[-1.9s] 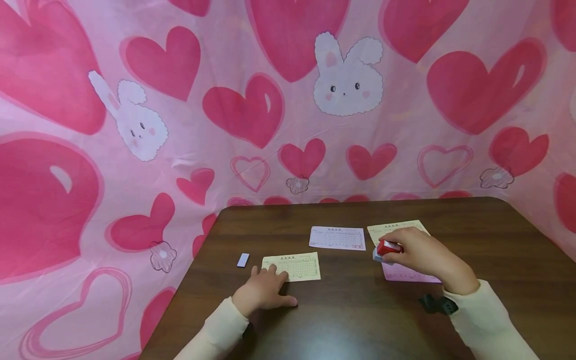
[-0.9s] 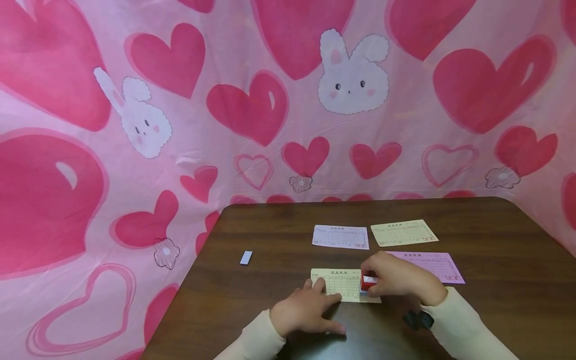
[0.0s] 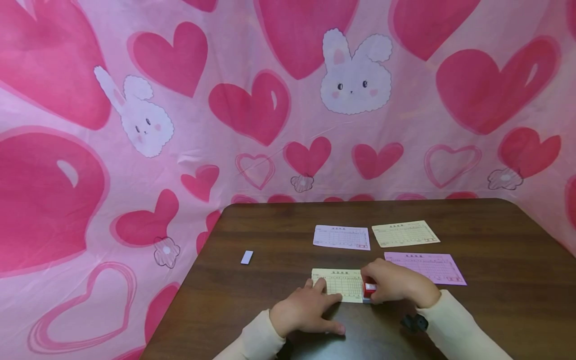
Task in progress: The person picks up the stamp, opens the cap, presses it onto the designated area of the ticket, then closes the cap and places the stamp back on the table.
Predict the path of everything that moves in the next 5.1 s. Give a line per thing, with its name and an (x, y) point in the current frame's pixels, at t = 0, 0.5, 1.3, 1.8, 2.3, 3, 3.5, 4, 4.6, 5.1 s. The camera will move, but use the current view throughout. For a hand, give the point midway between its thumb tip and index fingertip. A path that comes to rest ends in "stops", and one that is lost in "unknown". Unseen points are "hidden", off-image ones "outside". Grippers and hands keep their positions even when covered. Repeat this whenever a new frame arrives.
red stamp with pale blue base: (369, 291) (370, 292) (369, 293) (369, 293) (369, 292) (379, 265) (384, 259) (383, 260) (390, 256) (394, 254)
yellow paper ticket: (346, 285) (346, 285) (346, 285) (346, 285) (346, 285) (347, 276) (349, 267) stops
left hand: (346, 321) (346, 322) (346, 322) (350, 326) (353, 329) (355, 312) (356, 300) (356, 295) (315, 267) (265, 252)
right hand: (369, 300) (369, 300) (370, 302) (371, 303) (372, 300) (377, 275) (381, 271) (382, 271) (387, 267) (391, 266)

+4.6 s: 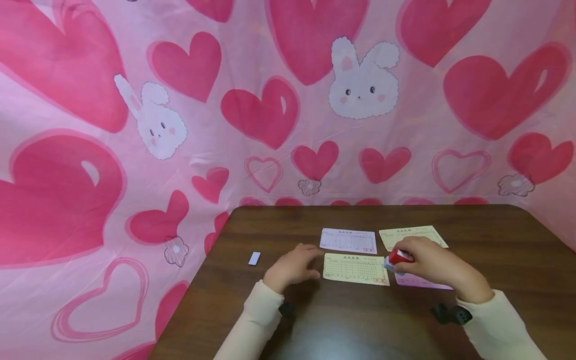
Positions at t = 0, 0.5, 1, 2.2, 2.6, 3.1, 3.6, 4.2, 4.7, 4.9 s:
red stamp with pale blue base: (397, 259) (400, 256) (401, 256) (398, 257) (389, 253) (377, 253) (371, 252) (362, 257) stops
pale blue stamp cap: (254, 258) hidden hidden (279, 249) (294, 242) (314, 243) (327, 248) (340, 254) (344, 256) (345, 256)
left hand: (322, 268) (272, 253) (263, 262) (283, 252) (297, 244) (317, 245) (332, 249) (344, 255) (348, 258) (349, 258)
right hand: (394, 269) (397, 268) (398, 268) (397, 267) (386, 260) (374, 257) (369, 256) (360, 260) stops

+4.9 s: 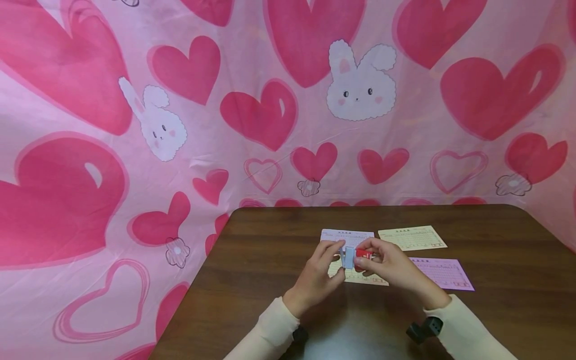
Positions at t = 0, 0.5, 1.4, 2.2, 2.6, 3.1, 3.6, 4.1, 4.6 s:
red stamp with pale blue base: (359, 258) (359, 259) (359, 260) (360, 260) (374, 252) (409, 243) (446, 240) (480, 262) (479, 271)
pale blue stamp cap: (343, 256) (345, 259) (347, 262) (348, 262) (362, 255) (398, 248) (436, 247) (475, 271) (478, 274)
left hand: (348, 258) (350, 262) (352, 265) (353, 265) (349, 261) (326, 249) (318, 246) (310, 244) (312, 246)
right hand: (356, 260) (357, 261) (357, 263) (357, 263) (373, 252) (409, 243) (446, 242) (482, 262) (467, 254)

